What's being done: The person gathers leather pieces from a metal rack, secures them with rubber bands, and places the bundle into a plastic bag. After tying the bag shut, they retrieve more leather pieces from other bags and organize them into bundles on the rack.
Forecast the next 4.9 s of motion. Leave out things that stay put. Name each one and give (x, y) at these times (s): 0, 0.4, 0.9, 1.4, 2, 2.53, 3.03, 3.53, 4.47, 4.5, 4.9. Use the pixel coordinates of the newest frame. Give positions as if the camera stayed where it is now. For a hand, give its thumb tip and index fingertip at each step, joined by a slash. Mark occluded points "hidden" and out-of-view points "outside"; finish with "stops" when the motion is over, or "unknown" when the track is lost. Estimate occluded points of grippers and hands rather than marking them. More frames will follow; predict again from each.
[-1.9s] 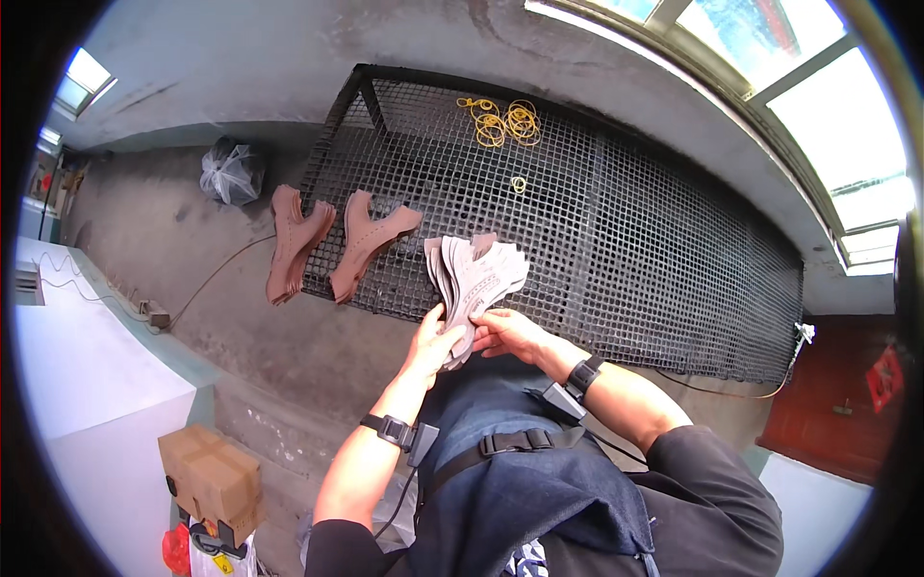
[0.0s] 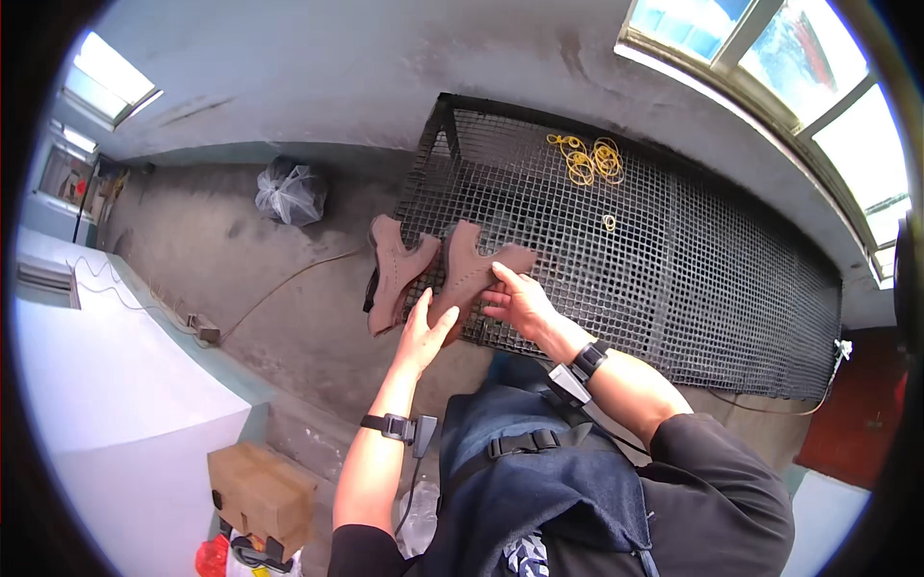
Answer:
stack of brown leather pieces: (471, 271) (468, 251) (462, 263) (449, 273) (449, 273) (449, 273) (449, 273) (449, 273) (473, 286) (474, 287) (473, 272)
stack of brown leather pieces: (396, 270) (396, 270) (396, 270) (396, 270) (395, 269) (357, 270) (394, 262) (428, 316) (458, 276) (459, 276) (460, 268)
left hand: (451, 313)/(425, 290) (459, 331)/(431, 289) (460, 334)/(436, 292) (413, 364)/(407, 346) (392, 311)/(390, 306) (381, 319)/(362, 292) (387, 335)/(397, 307) (432, 353)/(440, 311) (435, 287)/(450, 287) (434, 288)/(452, 292) (446, 295)/(460, 297)
right hand: (497, 270)/(493, 272) (497, 286)/(494, 236) (498, 283)/(490, 267) (497, 289)/(486, 249) (446, 351)/(445, 324) (381, 292)/(389, 297) (405, 266)/(399, 266) (433, 349)/(447, 310) (467, 296)/(470, 291) (462, 297)/(467, 288) (457, 290)/(464, 288)

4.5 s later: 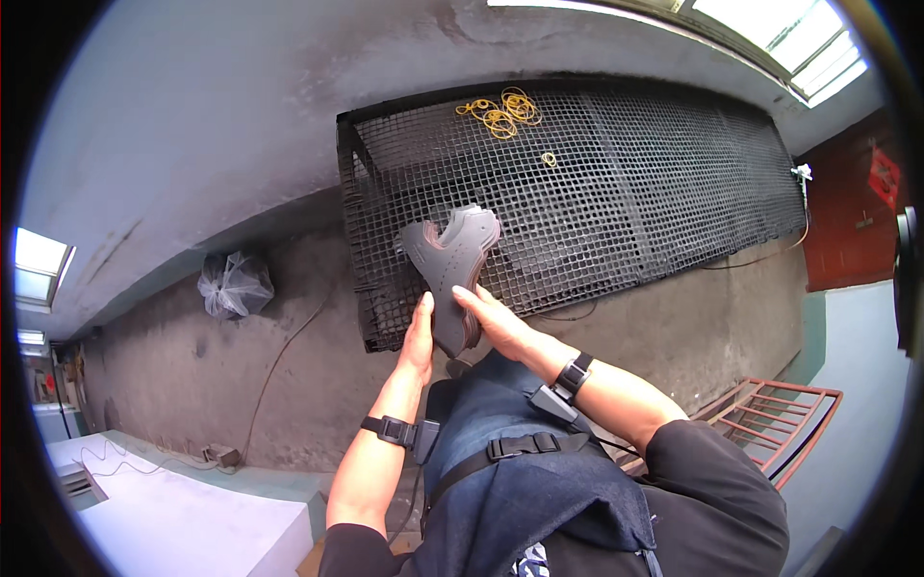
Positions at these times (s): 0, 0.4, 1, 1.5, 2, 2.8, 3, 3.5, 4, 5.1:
stack of brown leather pieces: (462, 274) (454, 261) (458, 299) (459, 301) (419, 243) (349, 250) (345, 248) (331, 265) hidden hidden
stack of brown leather pieces: (448, 268) (445, 261) (454, 304) (455, 308) (449, 335) (457, 417) (420, 400) (343, 337) hidden hidden
left hand: (426, 294)/(441, 291) (442, 294)/(451, 292) (444, 333)/(443, 319) (458, 350)/(447, 324) (461, 389)/(462, 320) (439, 473)/(425, 381) (440, 443)/(426, 328) (332, 406)/(385, 312) unknown
right hand: (459, 287)/(455, 280) (450, 284)/(451, 281) (459, 326)/(471, 311) (463, 324)/(466, 301) (472, 400)/(447, 252) (485, 467)/(387, 363) (464, 454)/(370, 357) (364, 398)/(357, 253) (446, 186)/(427, 161) (518, 83)/(517, 89)

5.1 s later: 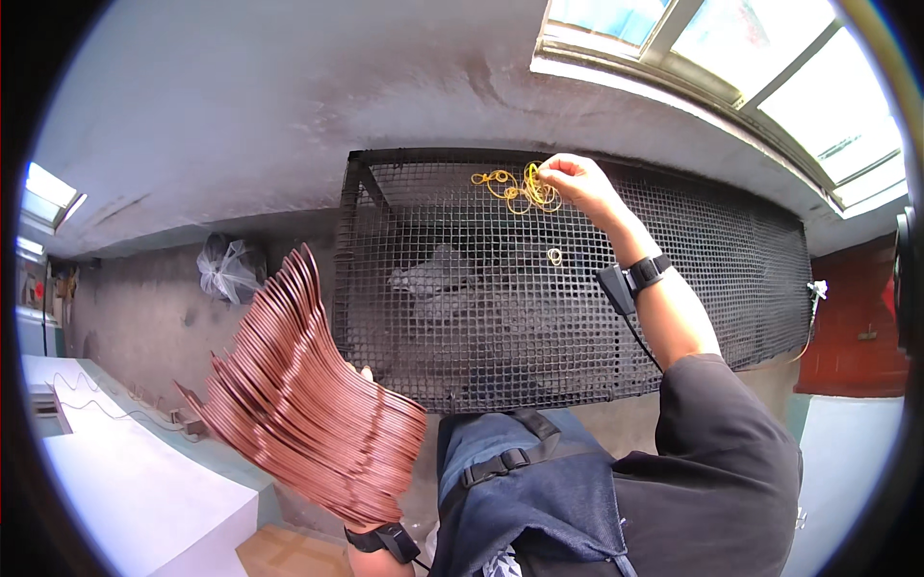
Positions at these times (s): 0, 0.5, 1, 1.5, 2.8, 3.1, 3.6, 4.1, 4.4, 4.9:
stack of brown leather pieces: hidden hidden hidden hidden (178, 451) (170, 456) (232, 480) (379, 499) (408, 487) (409, 491)
yellow rubber band: (537, 185) (374, 406) (345, 460) (338, 460) (316, 430) (298, 415) (342, 477) (420, 483) (449, 456) (431, 482)
right hand: (542, 175)/(541, 178) (415, 399)/(413, 394) (359, 460)/(360, 458) (364, 450)/(337, 452) (410, 355)/(394, 333) (454, 269)/(351, 393) (348, 513)/(278, 373) (396, 501)/(386, 423) (411, 450)/(416, 392) (418, 499)/(407, 448)

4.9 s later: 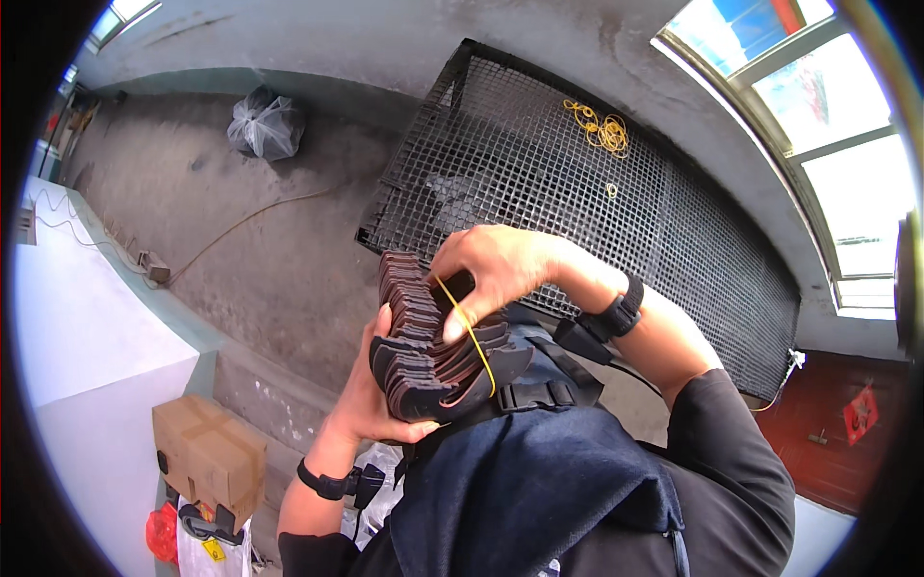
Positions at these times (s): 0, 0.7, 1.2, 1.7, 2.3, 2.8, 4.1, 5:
stack of brown leather pieces: (433, 339) (423, 344) (419, 347) (314, 303) (269, 297) (332, 305) (336, 400) (360, 466)
yellow rubber band: (468, 329) (459, 380) (435, 372) (309, 319) (259, 315) (323, 312) (353, 403) (365, 461)
left hand: (432, 426)/(383, 305) (426, 417)/(393, 299) (402, 395)/(423, 329) (249, 335)/(291, 280) (253, 359)/(278, 284) (313, 348)/(317, 326) (385, 471)/(359, 458) (454, 507)/(451, 508)
right hand: (454, 339)/(445, 289) (449, 366)/(472, 333) (431, 320)/(441, 313) (403, 290)/(387, 243) (351, 336)/(317, 202) (368, 288)/(345, 284) (339, 398)/(342, 360) (335, 460)/(353, 447)

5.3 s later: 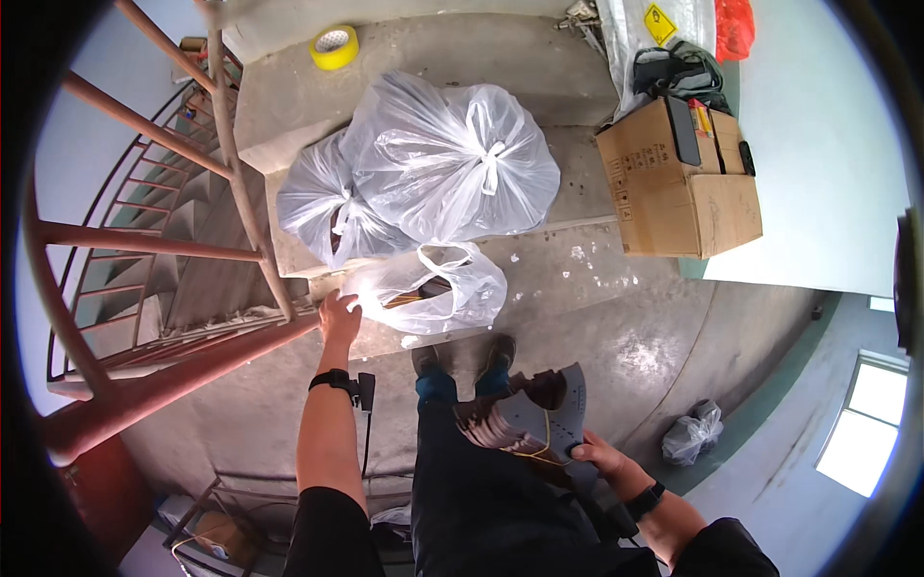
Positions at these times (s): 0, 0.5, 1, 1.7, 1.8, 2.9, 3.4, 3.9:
stack of brown leather pieces: (527, 426) (444, 364) (436, 347) (425, 299) (424, 301) (462, 278) (450, 280) (450, 280)
yellow rubber band: (540, 444) (496, 392) (464, 358) (463, 280) (463, 285) (481, 282) stops
white plastic bag: (429, 290) (436, 302) (428, 313) (421, 318) (421, 317) (448, 306) (451, 297) (450, 295)
left hand: (356, 310)/(356, 299) (384, 370)/(382, 341) (377, 372)/(368, 334) (404, 374)/(412, 342) (403, 370)/(408, 336) (394, 359)/(383, 310) (389, 349)/(379, 310) (365, 399)/(363, 377)
right hand: (572, 453)/(552, 421) (529, 389)/(501, 366) (474, 344)/(491, 328) (497, 280)/(465, 281) (496, 284)/(464, 286) (506, 289)/(534, 276) (501, 309)/(501, 292) (615, 440)/(612, 435)

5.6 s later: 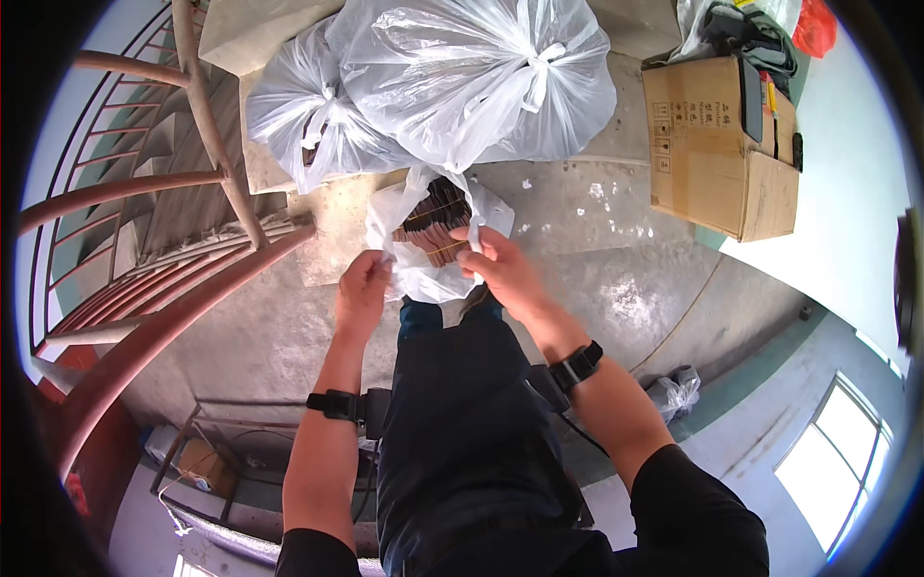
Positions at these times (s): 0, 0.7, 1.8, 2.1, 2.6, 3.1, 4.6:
white plastic bag: (436, 238) (448, 240) (430, 225) (433, 225) (451, 229) (453, 219) (434, 230)
left hand: (385, 264)/(389, 262) (397, 271)/(409, 217) (379, 271)/(395, 257) (411, 272)/(384, 204) (454, 246)/(470, 248) (430, 206)/(437, 230) (444, 240)/(469, 231)
right hand: (466, 251)/(456, 236) (463, 275)/(456, 276) (418, 264)/(416, 216) (434, 267)/(429, 260) (552, 214)/(540, 211) (568, 215)/(568, 233) (469, 239)/(464, 230)

